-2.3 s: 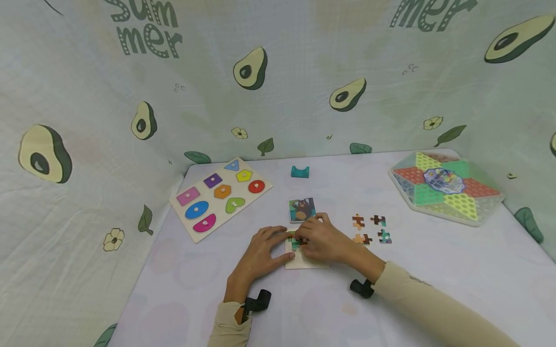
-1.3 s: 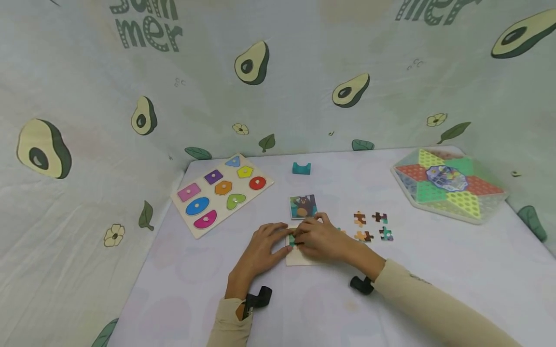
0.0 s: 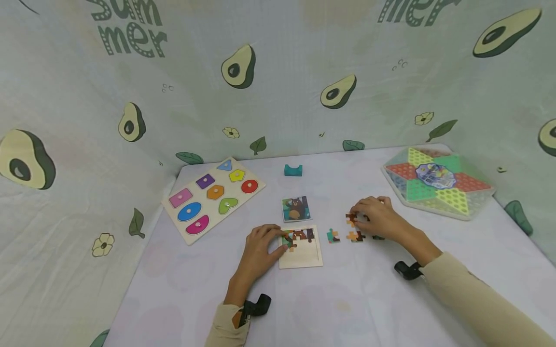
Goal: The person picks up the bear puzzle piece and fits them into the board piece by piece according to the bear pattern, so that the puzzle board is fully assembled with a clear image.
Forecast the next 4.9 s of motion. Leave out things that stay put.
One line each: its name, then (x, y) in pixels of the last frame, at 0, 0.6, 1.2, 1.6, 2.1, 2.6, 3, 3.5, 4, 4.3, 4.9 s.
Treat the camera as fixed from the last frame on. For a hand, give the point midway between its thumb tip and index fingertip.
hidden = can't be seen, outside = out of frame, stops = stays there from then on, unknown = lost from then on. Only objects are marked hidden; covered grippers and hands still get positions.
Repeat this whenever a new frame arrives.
brown and orange bear-chest jigsaw piece: (352, 219) (349, 219) (346, 221) (339, 223) (328, 225) (319, 231) (316, 233) (310, 236) (305, 241) (301, 242) (297, 243)
right hand: (356, 221) (354, 220) (351, 223) (345, 225) (332, 227) (323, 232) (319, 235) (312, 239) (306, 243) (303, 245) (301, 248)

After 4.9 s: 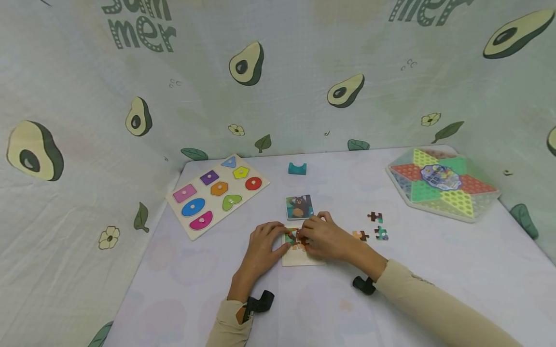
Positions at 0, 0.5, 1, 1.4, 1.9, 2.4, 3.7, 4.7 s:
dark brown and green right-edge jigsaw piece: (375, 217) (375, 217) (375, 217) (375, 217) (375, 217) (377, 216) (375, 211) (359, 217)
right hand: (305, 246) (304, 247) (304, 248) (332, 228) (375, 211) (383, 216) (382, 217) (365, 221)

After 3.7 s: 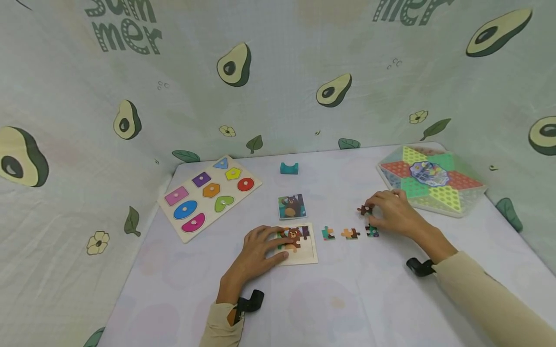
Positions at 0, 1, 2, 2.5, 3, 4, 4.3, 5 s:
dark brown and green right-edge jigsaw piece: (365, 209) (349, 215) (331, 222) (323, 226) (317, 231) (307, 237) (305, 240) (305, 242)
right hand: (372, 215) (355, 220) (337, 227) (328, 231) (321, 235) (310, 243) (307, 245) (317, 242)

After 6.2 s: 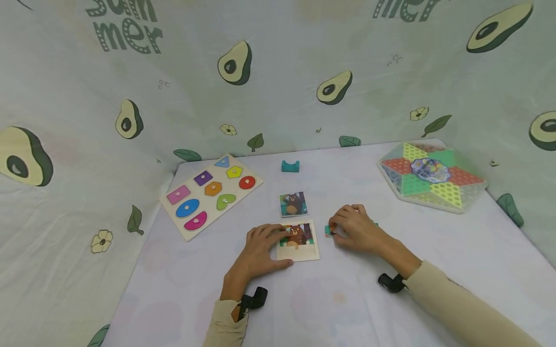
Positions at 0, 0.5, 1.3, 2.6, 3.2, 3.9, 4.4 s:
teal and orange corner jigsaw piece: (330, 230) (322, 232) (308, 239) (287, 246) stops
right hand: (336, 234) (328, 236) (310, 242) (293, 251) (290, 254) stops

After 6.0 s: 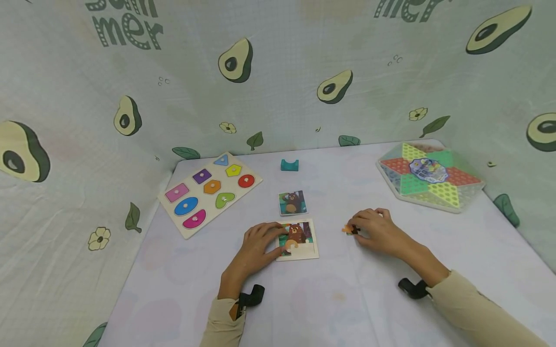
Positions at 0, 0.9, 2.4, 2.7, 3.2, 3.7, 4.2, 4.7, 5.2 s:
orange and brown bear-belly jigsaw piece: (350, 229) (347, 231) (322, 237) (315, 239) (308, 243) (300, 245) (296, 247) stops
right hand: (356, 234) (352, 235) (324, 242) (318, 244) (309, 247) (302, 249) (299, 252) (298, 255) (299, 257)

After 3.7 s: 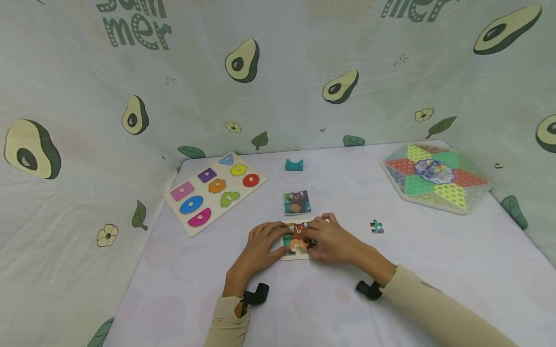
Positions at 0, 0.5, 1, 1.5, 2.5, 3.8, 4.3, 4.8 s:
teal and dark corner jigsaw piece: (376, 227) (376, 227) (376, 227) (376, 227) (377, 224) (374, 228) (360, 230) (348, 233)
right hand: (306, 248) (304, 251) (302, 254) (304, 257) (372, 226) (380, 231) (366, 233) (354, 236)

